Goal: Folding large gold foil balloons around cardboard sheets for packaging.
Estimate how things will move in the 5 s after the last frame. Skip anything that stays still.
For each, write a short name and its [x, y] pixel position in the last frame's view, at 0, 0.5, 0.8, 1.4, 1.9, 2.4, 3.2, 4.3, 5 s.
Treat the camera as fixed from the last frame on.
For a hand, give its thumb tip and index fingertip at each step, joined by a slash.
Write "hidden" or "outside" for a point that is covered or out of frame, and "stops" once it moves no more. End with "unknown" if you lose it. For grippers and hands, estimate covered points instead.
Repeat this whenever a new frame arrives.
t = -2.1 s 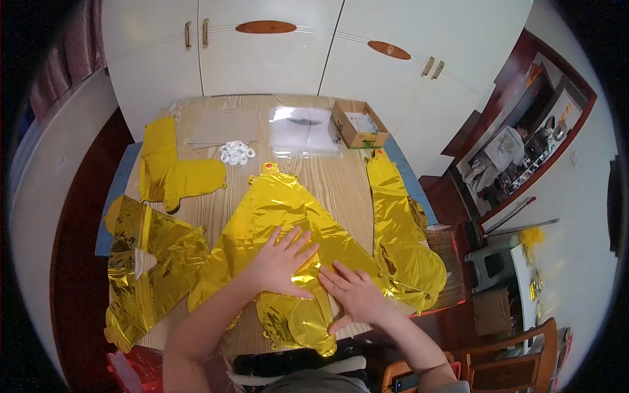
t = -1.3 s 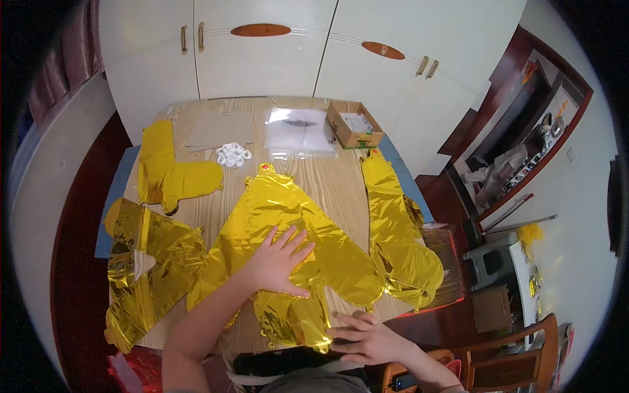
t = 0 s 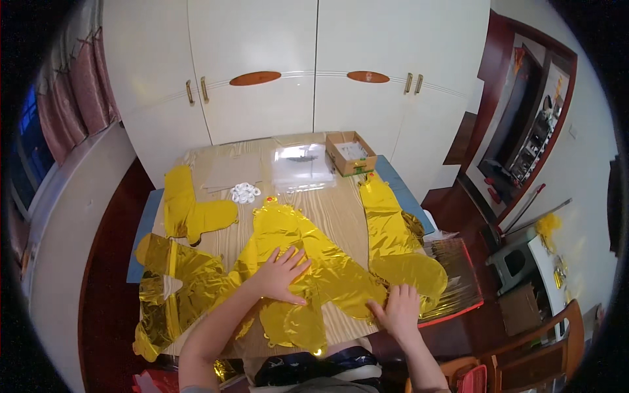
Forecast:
left hand: [304, 304]/[307, 259] [305, 306]/[308, 261] [298, 278]/[296, 250] [291, 266]/[285, 263] [288, 269]/[282, 268] [289, 270]/[281, 270] [308, 288]/[312, 270] [311, 269]/[303, 226] [313, 271]/[304, 223]
right hand: [373, 302]/[391, 293] [355, 297]/[362, 297] [297, 320]/[301, 319] [317, 286]/[314, 270] [314, 283]/[312, 260] [321, 300]/[318, 275] [321, 302]/[318, 279] [321, 302]/[318, 282] [335, 314]/[326, 303]

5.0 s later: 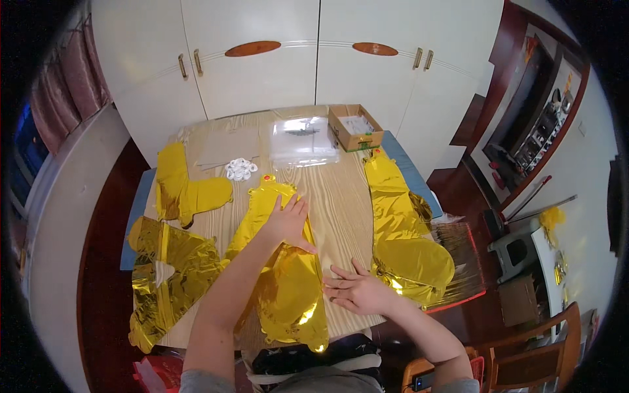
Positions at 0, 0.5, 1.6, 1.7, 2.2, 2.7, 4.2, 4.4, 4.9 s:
large gold foil balloon: [285, 258] [286, 260] [285, 260] [281, 262] [286, 259] [289, 259] [290, 259] [293, 260] [298, 262]
left hand: [313, 255]/[304, 202] [313, 247]/[304, 198] [269, 241]/[262, 222] [254, 269]/[249, 247] [265, 283]/[257, 256] [275, 280]/[269, 254] [231, 317]/[219, 317] [233, 316]/[218, 303] [306, 300]/[302, 287]
right hand: [336, 303]/[326, 290] [336, 302]/[326, 292] [333, 290]/[328, 277] [322, 274]/[318, 257] [312, 252]/[313, 231] [311, 255]/[314, 230] [283, 266]/[273, 251] [285, 268]/[275, 253] [290, 251]/[291, 240]

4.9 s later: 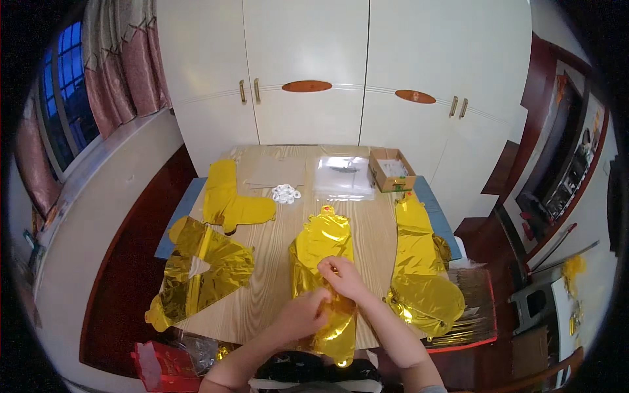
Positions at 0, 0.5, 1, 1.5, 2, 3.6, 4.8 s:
left hand: [325, 312]/[324, 300] [313, 297]/[309, 280] [301, 274]/[300, 253] [305, 272]/[305, 248] [307, 271]/[303, 242] [303, 315]/[307, 273] [307, 277]/[304, 240]
right hand: [319, 270]/[322, 261] [324, 284]/[320, 278] [324, 285]/[324, 284] [324, 286]/[326, 285] [324, 286]/[326, 283] [315, 295]/[317, 276] [314, 296]/[317, 279]

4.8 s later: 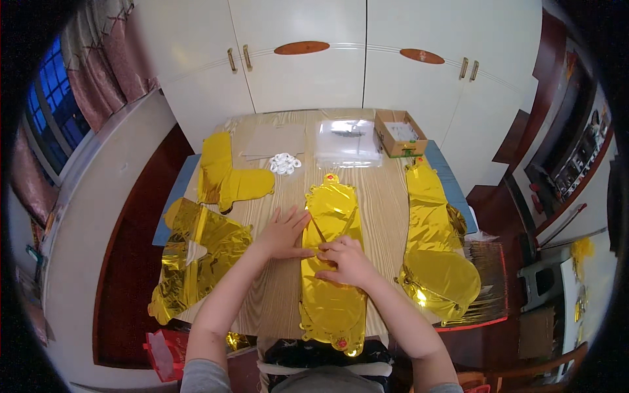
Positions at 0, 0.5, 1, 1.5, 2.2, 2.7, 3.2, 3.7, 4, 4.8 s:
right hand: [320, 276]/[321, 256] [320, 275]/[319, 257] [319, 304]/[303, 293] [324, 310]/[304, 302] [329, 311]/[304, 306] [352, 210]/[351, 196] [352, 207]/[352, 197] [349, 208]/[349, 196] [343, 199]/[347, 183] [343, 197]/[342, 187]

